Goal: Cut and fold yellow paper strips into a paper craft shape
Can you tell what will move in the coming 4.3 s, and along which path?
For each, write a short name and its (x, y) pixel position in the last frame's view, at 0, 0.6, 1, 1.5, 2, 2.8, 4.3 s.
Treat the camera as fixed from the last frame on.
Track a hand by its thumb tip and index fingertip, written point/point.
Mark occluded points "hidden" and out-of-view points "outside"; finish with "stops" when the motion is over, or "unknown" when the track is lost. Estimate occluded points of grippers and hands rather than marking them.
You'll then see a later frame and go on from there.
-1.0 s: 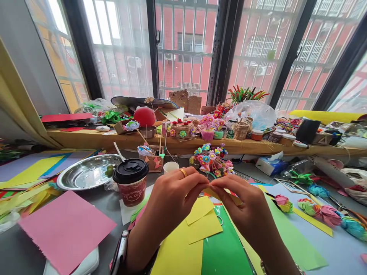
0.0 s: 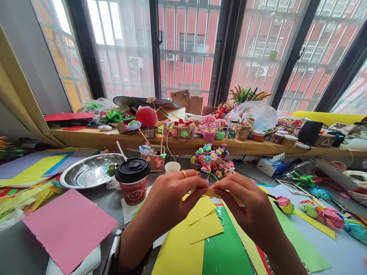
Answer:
folded yellow paper strip: (211, 193) (209, 188) (210, 190) (207, 184) (207, 195) (209, 194) (222, 179)
left hand: (204, 190)/(207, 192) (194, 186)/(197, 187) (198, 189)/(199, 186) (191, 183)/(191, 187) (200, 193)/(201, 201) (196, 189)/(195, 194) (223, 196)/(220, 180)
right hand: (219, 190)/(213, 193) (222, 188)/(217, 191) (221, 188)/(214, 192) (225, 183)/(219, 185) (215, 194)/(208, 193) (220, 190)/(214, 195) (220, 182)/(215, 168)

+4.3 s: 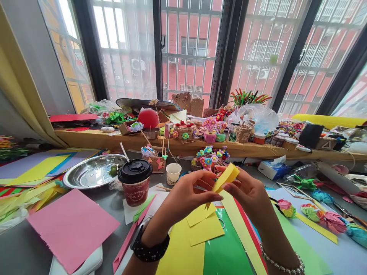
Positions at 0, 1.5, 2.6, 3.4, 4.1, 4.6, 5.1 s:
folded yellow paper strip: (224, 180) (218, 195) (208, 199) (209, 204) (211, 206) (207, 202) (188, 183)
left hand: (224, 198)/(221, 181) (218, 174)/(219, 175) (210, 173)/(216, 173) (220, 183)/(213, 166) (223, 186)/(217, 172) (219, 184)/(214, 170) (199, 169)/(198, 169)
right hand: (222, 183)/(216, 170) (234, 177)/(225, 167) (226, 186)/(217, 174) (228, 182)/(220, 173) (223, 181)/(220, 186) (223, 180)/(220, 184) (229, 213)/(227, 215)

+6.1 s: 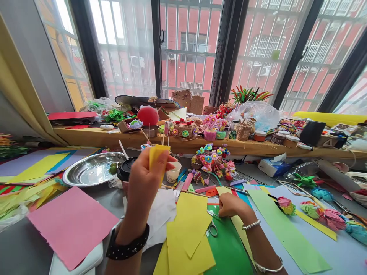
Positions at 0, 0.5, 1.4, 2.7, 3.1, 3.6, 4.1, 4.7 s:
folded yellow paper strip: (158, 160) (206, 189) (204, 182) hidden (170, 136) (192, 171) (207, 178) (195, 174)
small metal scissors: (213, 222) (219, 181) (216, 174) (231, 162) (209, 191) (212, 209) stops
thin wooden stick: (163, 136) (163, 136) (163, 136) hidden (167, 109) (210, 137) (232, 133) (328, 175)
small yellow paper rectangle: (191, 259) (177, 260) stops
left hand: (172, 151)/(171, 155) (210, 190)/(209, 197) (210, 178)/(209, 189) unknown
right hand: (225, 214)/(223, 215) (226, 180)/(228, 183) (218, 173)/(215, 173) (234, 164)/(230, 165) (215, 185)/(216, 190) (219, 176)/(210, 188) (216, 197)/(219, 195) (290, 167)/(285, 167)

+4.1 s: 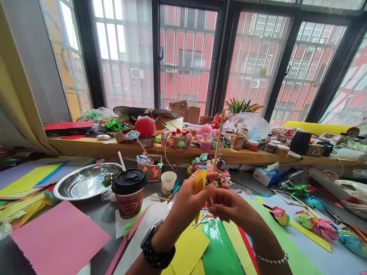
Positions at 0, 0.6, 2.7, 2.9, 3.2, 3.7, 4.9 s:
folded yellow paper strip: (200, 189) (188, 186) (182, 194) (182, 195) (183, 201) (169, 176) (181, 191)
small metal scissors: (206, 221) (206, 221) hidden (204, 211) (204, 211) (200, 209) (203, 193)
thin wooden stick: (218, 149) (300, 184) hidden hidden hidden hidden hidden
left hand: (215, 184)/(219, 176) (207, 176)/(209, 170) (191, 172)/(190, 173) (191, 172)/(192, 173) (193, 176)/(192, 180) (176, 170)/(173, 179) (185, 186)/(184, 192)
right hand: (208, 208)/(212, 206) (277, 176)/(273, 177) unknown

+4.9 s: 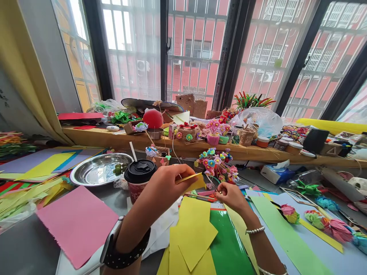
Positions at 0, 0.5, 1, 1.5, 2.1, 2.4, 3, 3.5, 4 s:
folded yellow paper strip: (194, 182) (191, 181) (188, 182) (189, 183) (189, 182) (189, 182) (194, 194) stops
small metal scissors: (214, 186) (226, 188) (217, 203) (217, 203) (216, 203) (217, 200) (221, 209) stops
left hand: (199, 177)/(196, 183) (194, 179)/(196, 179) (191, 181)/(193, 178) (191, 183)/(194, 180) (193, 181)/(194, 180) (196, 179)/(193, 184) (200, 186)/(193, 203) stops
right hand: (217, 194)/(219, 195) (230, 210)/(227, 209) (212, 229)/(224, 223) (212, 231)/(226, 226) (211, 227)/(227, 225) (211, 223)/(228, 224) (217, 238)/(230, 230) (218, 242)/(231, 231) (217, 234)/(231, 229)

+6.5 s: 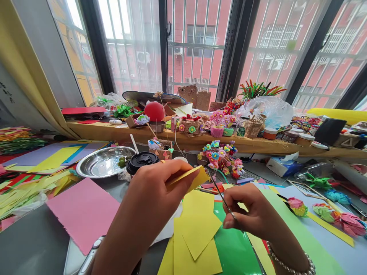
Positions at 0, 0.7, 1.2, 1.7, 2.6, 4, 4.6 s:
small metal scissors: (221, 196) (222, 202) (223, 202) (223, 203) (223, 202) (225, 206) (225, 207)
right hand: (219, 224)/(238, 223) (222, 237)/(236, 225) (222, 237)/(237, 225) (223, 236)/(237, 226) (221, 235)/(238, 226) (223, 240)/(237, 226) (224, 236)/(238, 225)

